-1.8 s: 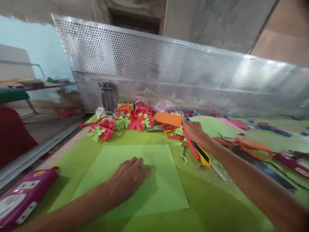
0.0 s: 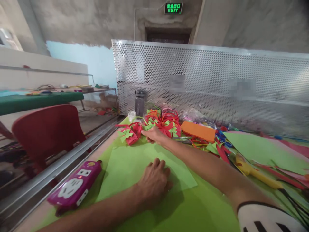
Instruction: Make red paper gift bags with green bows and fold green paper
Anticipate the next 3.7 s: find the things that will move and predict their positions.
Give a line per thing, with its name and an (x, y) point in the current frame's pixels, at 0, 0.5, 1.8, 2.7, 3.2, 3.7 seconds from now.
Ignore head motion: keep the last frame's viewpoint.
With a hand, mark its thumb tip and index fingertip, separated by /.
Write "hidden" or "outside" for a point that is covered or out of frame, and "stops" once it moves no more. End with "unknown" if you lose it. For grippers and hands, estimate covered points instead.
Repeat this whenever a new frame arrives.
green paper sheet: (140, 169) (138, 170) (138, 168) (150, 172) (148, 181) (165, 193)
left hand: (171, 183)/(166, 177) (173, 188)/(167, 178) (169, 184)/(168, 178) (187, 226)/(175, 199) unknown
right hand: (141, 133)/(143, 135) (135, 131)/(137, 131) (161, 137)/(162, 136) (203, 205)/(197, 206) (198, 217)/(190, 196) (207, 204)/(197, 175)

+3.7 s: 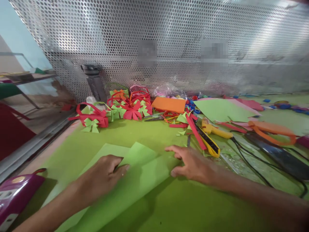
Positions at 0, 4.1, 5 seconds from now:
green paper sheet: (128, 180) (138, 171) (134, 176)
left hand: (128, 165)/(114, 175) (124, 160)/(114, 171) (122, 155)/(114, 166)
right hand: (172, 174)/(165, 150) (174, 185)/(163, 173) (173, 188)/(163, 176)

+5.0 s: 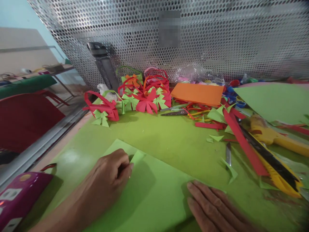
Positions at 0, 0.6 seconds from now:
right hand: outside/(187, 202) (207, 226)/(186, 200)

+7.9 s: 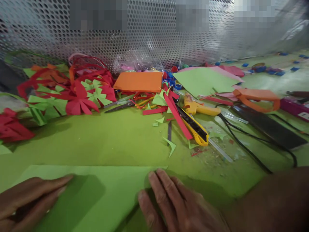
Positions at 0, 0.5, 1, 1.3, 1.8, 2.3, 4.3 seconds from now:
green paper sheet: hidden (83, 218) outside outside outside outside outside

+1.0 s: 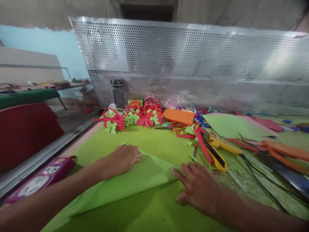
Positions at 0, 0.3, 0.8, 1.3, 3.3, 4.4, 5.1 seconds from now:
green paper sheet: (128, 179) (121, 179) (114, 174) (115, 175) (120, 173) (134, 172) (119, 168)
left hand: (139, 157)/(137, 164) (143, 171)/(140, 177) (158, 176)/(145, 163) (160, 179)/(145, 163) outside/(125, 190) (127, 166)/(129, 152) (159, 193)/(160, 165)
right hand: (174, 200)/(173, 172) (172, 198)/(176, 175) (166, 183)/(168, 170) (184, 191)/(191, 176) (160, 166)/(150, 165) (173, 158)/(161, 151) (181, 163)/(176, 149)

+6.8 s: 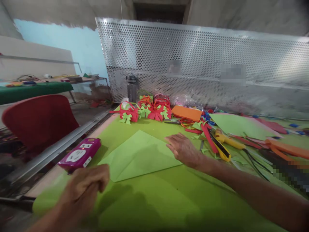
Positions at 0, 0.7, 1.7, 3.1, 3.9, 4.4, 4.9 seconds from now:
green paper sheet: (142, 156) (145, 152) (150, 143) (155, 160) (152, 165) (154, 151) (156, 151)
left hand: (109, 170)/(100, 190) (154, 169)/(157, 170) (153, 174)/(159, 181) (124, 150)/(134, 150) (133, 188)/(139, 170) unknown
right hand: (168, 145)/(163, 142) (153, 142)/(153, 137) (175, 142)/(174, 138) (184, 141)/(184, 147) (179, 166)/(179, 170) (176, 152)/(176, 146) (176, 154)/(177, 141)

